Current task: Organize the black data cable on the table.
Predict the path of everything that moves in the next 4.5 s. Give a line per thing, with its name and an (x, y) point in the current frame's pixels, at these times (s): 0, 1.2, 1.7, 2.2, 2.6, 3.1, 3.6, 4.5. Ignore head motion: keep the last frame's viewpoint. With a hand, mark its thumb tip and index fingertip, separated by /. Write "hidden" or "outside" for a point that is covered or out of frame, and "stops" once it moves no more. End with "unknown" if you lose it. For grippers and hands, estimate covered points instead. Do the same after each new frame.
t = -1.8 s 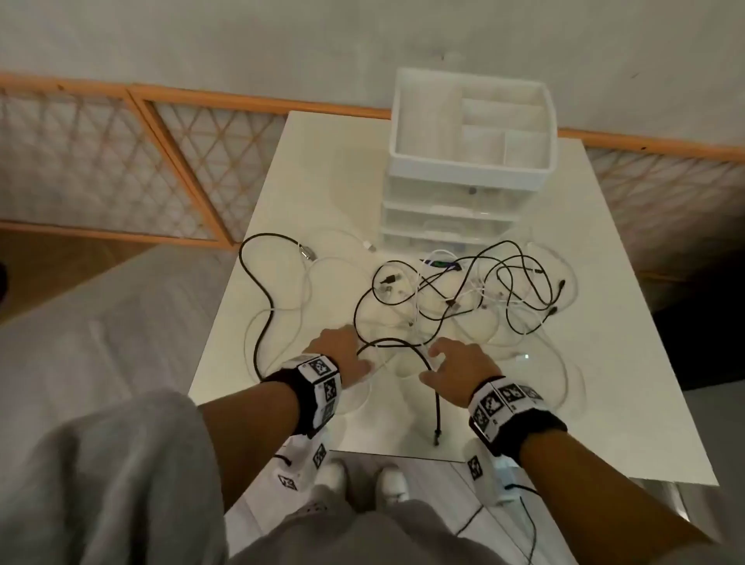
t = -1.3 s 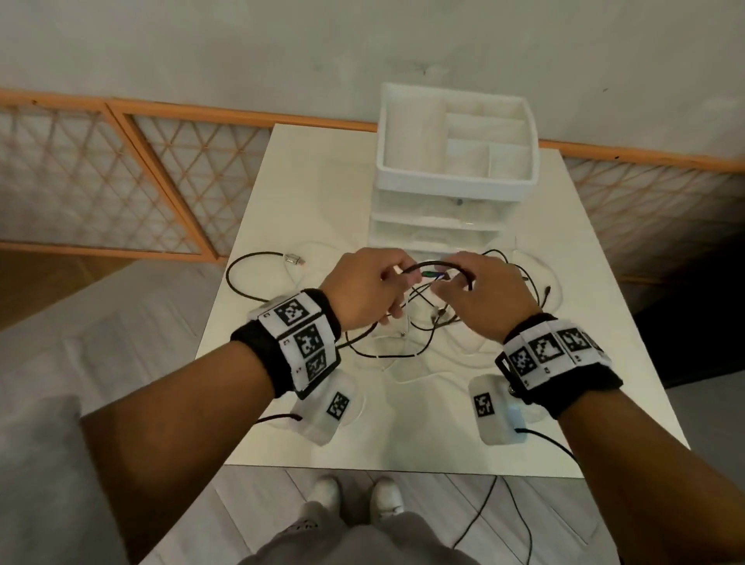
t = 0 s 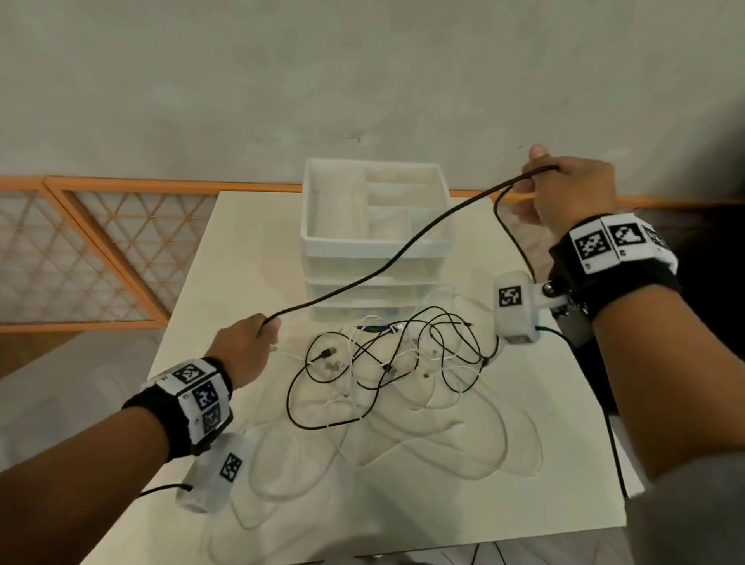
bunch of mostly black data cables: (398, 256) (379, 325) (343, 292) (388, 273) (363, 292) (357, 313) (374, 276) (361, 337)
black data cable: (349, 419) (361, 417) (360, 296) (382, 210) (433, 199) (449, 181) (407, 254) hidden
left hand: (276, 318)/(274, 343) (281, 359)/(293, 372) (264, 297)/(272, 310) (334, 250)/(339, 270) (285, 250)/(292, 272) (321, 264)/(318, 294) (330, 240)/(346, 266) (295, 363)/(278, 388)
right hand: (533, 144)/(516, 177) (374, 413)/(364, 395) (395, 275)/(388, 274) (391, 209)/(383, 209) (475, 198)/(477, 204) (544, 147)/(528, 147) (461, 271)/(463, 225) (303, 517)/(283, 466)

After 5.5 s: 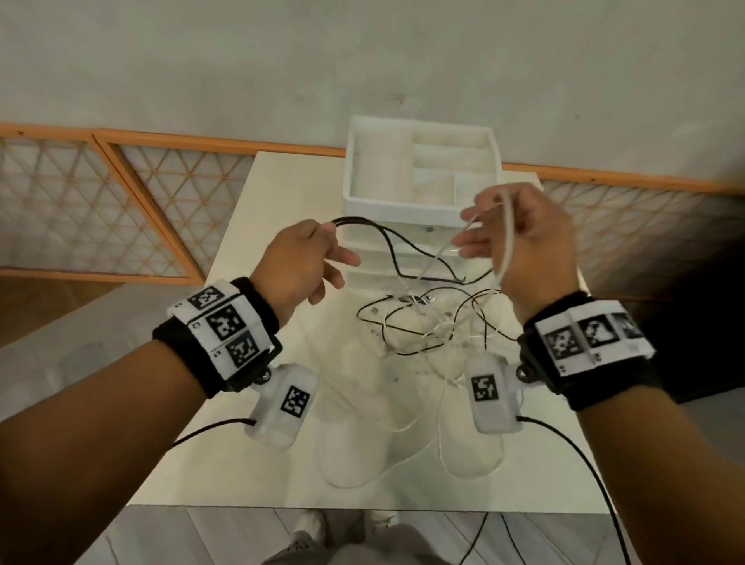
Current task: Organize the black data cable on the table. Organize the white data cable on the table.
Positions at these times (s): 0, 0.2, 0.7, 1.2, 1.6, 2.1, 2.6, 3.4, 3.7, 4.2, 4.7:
bunch of mostly black data cables: (396, 262) (445, 238) (420, 243) (414, 244) (418, 220) (419, 225) (409, 252) (421, 244) (430, 216) (418, 253) (447, 223)
white data cable: (503, 204) (448, 169) (531, 162) (599, 78) (547, 186) (609, 150) (515, 151) (498, 263) (429, 245) (437, 231) (465, 231)
left hand: (328, 221)/(333, 244) (403, 222)/(405, 245) (341, 191)/(346, 214) (343, 231)/(346, 252) (356, 194)/(359, 219) (362, 195)/(364, 218) (346, 240)/(347, 262) (359, 228)/(361, 251) (399, 226)/(400, 246) (371, 258)/(371, 278) (394, 218)/(381, 262)
right hand: (484, 202)/(477, 204) (464, 167)/(463, 174) (600, 132)/(589, 150) outside (519, 54)/(517, 41) (671, 25)/(676, 1) (631, 42)/(632, 20) (542, 258)/(539, 236) (415, 252)/(408, 235) (448, 231)/(446, 225) (499, 212)/(503, 219)

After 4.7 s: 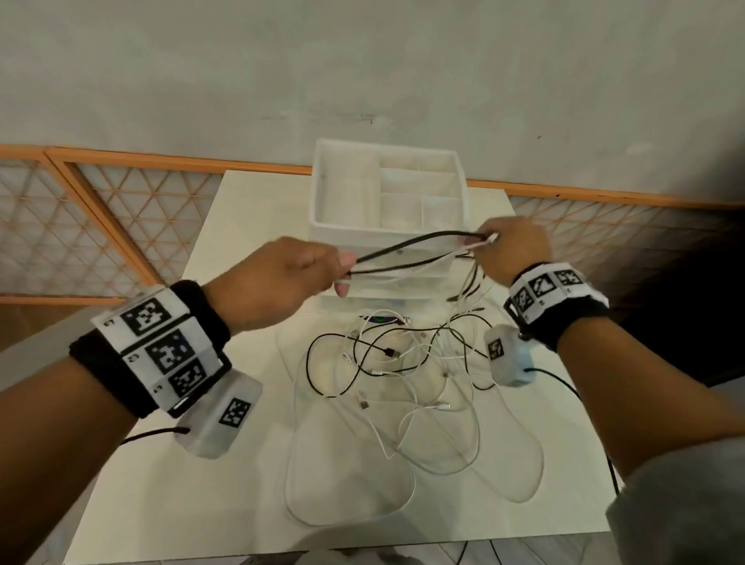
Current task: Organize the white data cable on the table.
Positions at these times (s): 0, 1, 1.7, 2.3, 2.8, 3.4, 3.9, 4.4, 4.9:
bunch of mostly black data cables: (413, 250) (427, 287) (412, 279) (404, 223) (396, 266) (418, 261) (407, 265) (424, 265) (448, 268)
thin black data cable: (359, 355) (359, 355) (398, 343) (402, 249) (390, 266) (457, 226) (458, 231) hidden hidden
left hand: (356, 252)/(345, 295) (393, 314)/(347, 339) (324, 268)/(314, 299) (378, 241)/(386, 268) (328, 255)/(324, 282) (357, 261)/(354, 292) (340, 263)/(343, 293) (361, 221)/(369, 260) (367, 300)/(344, 332)
right hand: (466, 236)/(470, 243) (453, 280)/(459, 282) (433, 344)/(431, 347) (402, 246)/(409, 261) (468, 265)/(482, 201) (485, 207)/(479, 208) (524, 187)/(509, 191) (452, 261)/(460, 214) (505, 214)/(515, 216)

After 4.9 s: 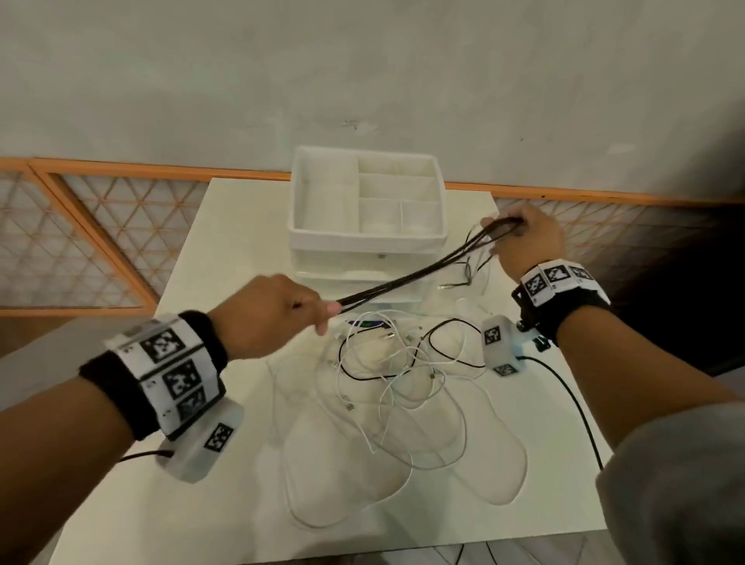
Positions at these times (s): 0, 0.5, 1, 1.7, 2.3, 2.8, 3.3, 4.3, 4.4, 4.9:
bunch of mostly black data cables: (425, 271) (398, 285) (430, 237) (416, 305) (374, 291) (323, 282) (341, 306) (364, 300) stops
white data cable: (454, 460) (454, 460) (454, 460) (454, 460) (428, 196) (391, 313) (487, 201) (402, 232) (397, 231) (401, 212)
left hand: (342, 305)/(321, 337) (376, 273)/(366, 310) (361, 299)/(315, 324) (342, 311)/(343, 334) (301, 266)/(300, 297) (233, 226)/(234, 258) (259, 266)/(256, 297) (288, 255)/(285, 283) (298, 251)/(299, 276) (318, 264)/(323, 290)
right hand: (482, 216)/(492, 218) (379, 329)/(381, 296) (491, 184)/(493, 179) (418, 376)/(425, 374) (460, 179)/(450, 185) (445, 255)/(428, 255) (534, 84)/(493, 107) (495, 223)/(498, 175) (483, 222)/(490, 186) (447, 211)/(441, 217)

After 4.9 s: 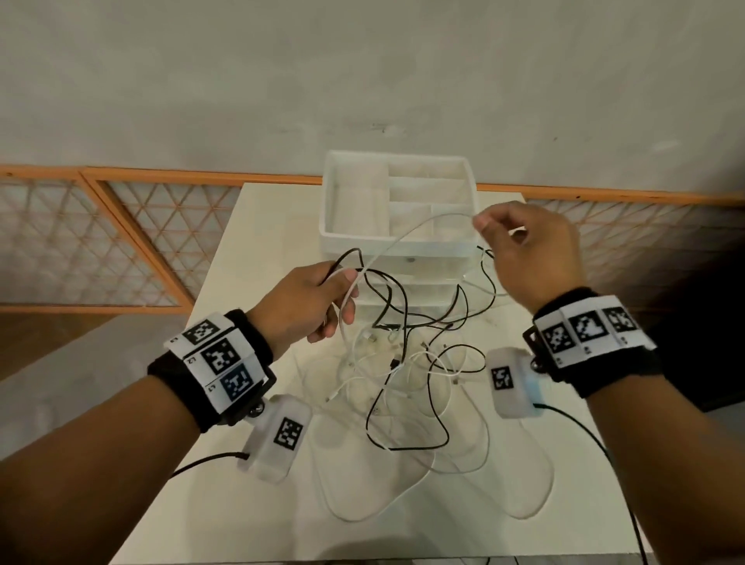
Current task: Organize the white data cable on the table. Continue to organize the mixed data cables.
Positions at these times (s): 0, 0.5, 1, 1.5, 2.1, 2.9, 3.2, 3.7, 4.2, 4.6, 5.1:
bunch of mostly black data cables: (398, 305) (383, 318) (380, 306) (414, 261) (402, 321) (404, 330) (397, 327) (394, 330) (384, 310) (400, 311) (378, 301)
white data cable: (436, 217) (426, 227) (402, 287) (456, 271) hidden hidden hidden hidden hidden hidden hidden
thin black data cable: (428, 402) (428, 402) (428, 402) (428, 402) (428, 402) (409, 429) (407, 410) (388, 430) (385, 300) (409, 226) (416, 378)
left hand: (350, 268)/(354, 294) (319, 291)/(325, 315) (323, 264)/(324, 290) (345, 268)/(311, 310) (394, 325)/(358, 347) (348, 339)/(326, 362) (362, 338)/(369, 345) (336, 335)/(333, 357) (329, 295)/(341, 309) (348, 307)/(358, 334) (327, 280)/(307, 293)
right hand: (481, 215)/(475, 221) (506, 237)/(502, 244) (457, 315)/(454, 269) (479, 272)/(491, 287) (386, 362)/(384, 328) (414, 432)/(411, 435) (412, 318)/(418, 332) (382, 441)/(389, 441) (405, 291)/(399, 297) (428, 220)/(425, 217) (448, 343)/(452, 356)

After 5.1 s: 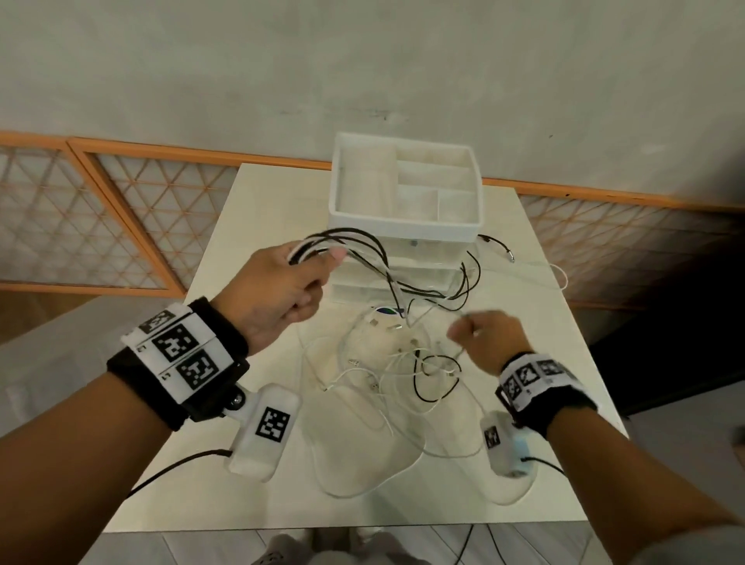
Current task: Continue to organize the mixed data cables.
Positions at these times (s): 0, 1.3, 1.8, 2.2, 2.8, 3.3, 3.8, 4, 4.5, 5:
bunch of mostly black data cables: (393, 274) (409, 288) (439, 273) (437, 260) (450, 290) (460, 332) (419, 317) (405, 313) (400, 261) (406, 259)
thin black data cable: (425, 350) (475, 191) hidden hidden hidden hidden hidden hidden hidden hidden
white data cable: hidden (467, 382) (467, 382) (467, 382) (467, 382) (463, 375) (436, 329) (473, 266) (398, 274) (427, 266)
left hand: (345, 252)/(325, 264) (349, 269)/(327, 291) (408, 243)/(369, 271) (422, 228)/(373, 279) (375, 316)/(346, 345) (385, 382)/(372, 407) (310, 336)/(294, 363) (292, 307)/(278, 337) (376, 262)/(385, 297) (375, 241)/(356, 283)
right hand: (449, 323)/(452, 336) (558, 175)/(541, 181) (459, 249)/(460, 189) (429, 296)/(419, 245) (489, 276)/(487, 261) (432, 417)/(439, 406) (432, 322)/(427, 325) (477, 259)/(472, 261) (405, 272)/(401, 276) (422, 272)/(422, 280)

